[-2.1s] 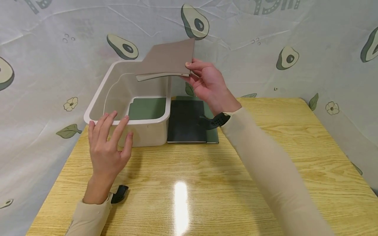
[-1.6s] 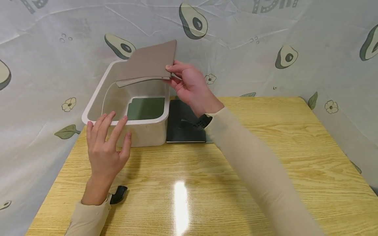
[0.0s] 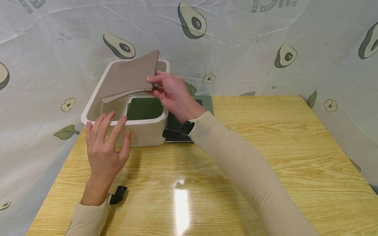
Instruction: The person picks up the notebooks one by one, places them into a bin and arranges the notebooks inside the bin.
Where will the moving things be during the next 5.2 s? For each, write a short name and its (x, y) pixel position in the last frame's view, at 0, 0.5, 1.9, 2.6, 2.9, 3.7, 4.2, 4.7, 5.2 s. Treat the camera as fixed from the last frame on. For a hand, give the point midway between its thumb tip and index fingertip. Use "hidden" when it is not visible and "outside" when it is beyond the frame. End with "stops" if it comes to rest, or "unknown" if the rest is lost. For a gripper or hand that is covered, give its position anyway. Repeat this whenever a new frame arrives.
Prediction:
brown notebook: (130, 77) (134, 91) (146, 108) stops
right hand: (145, 74) (142, 88) (144, 87) (137, 85) (142, 93) unknown

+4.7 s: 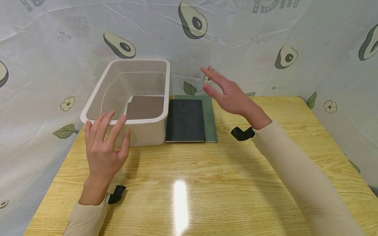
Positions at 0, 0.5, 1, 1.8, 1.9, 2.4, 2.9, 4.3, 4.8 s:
right hand: (198, 78) (232, 61) (242, 64) (224, 96) (222, 99) (221, 104) unknown

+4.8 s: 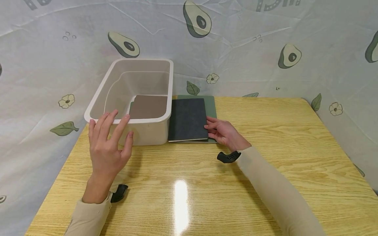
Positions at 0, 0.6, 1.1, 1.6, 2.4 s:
black notebook: (188, 119) (189, 119) (188, 118) (189, 111) hidden
right hand: (202, 121) (201, 119) (200, 117) (202, 109) unknown

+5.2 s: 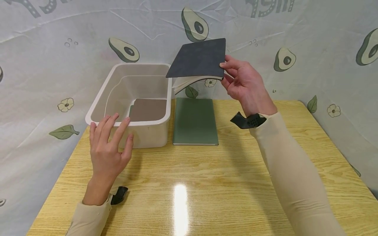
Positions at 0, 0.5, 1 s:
black notebook: (198, 60) (187, 63) (170, 68)
right hand: (218, 59) (207, 63) (191, 67)

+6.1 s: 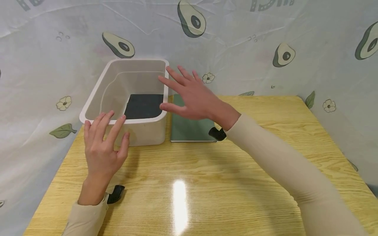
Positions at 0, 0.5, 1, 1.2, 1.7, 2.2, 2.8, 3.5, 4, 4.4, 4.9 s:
right hand: (157, 93) (183, 94) (207, 88) unknown

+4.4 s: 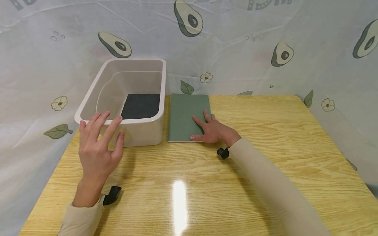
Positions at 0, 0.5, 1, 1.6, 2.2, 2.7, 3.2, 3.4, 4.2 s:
right hand: (188, 127) (189, 127) (191, 127) (192, 121) (202, 106) (209, 105) (203, 114) stops

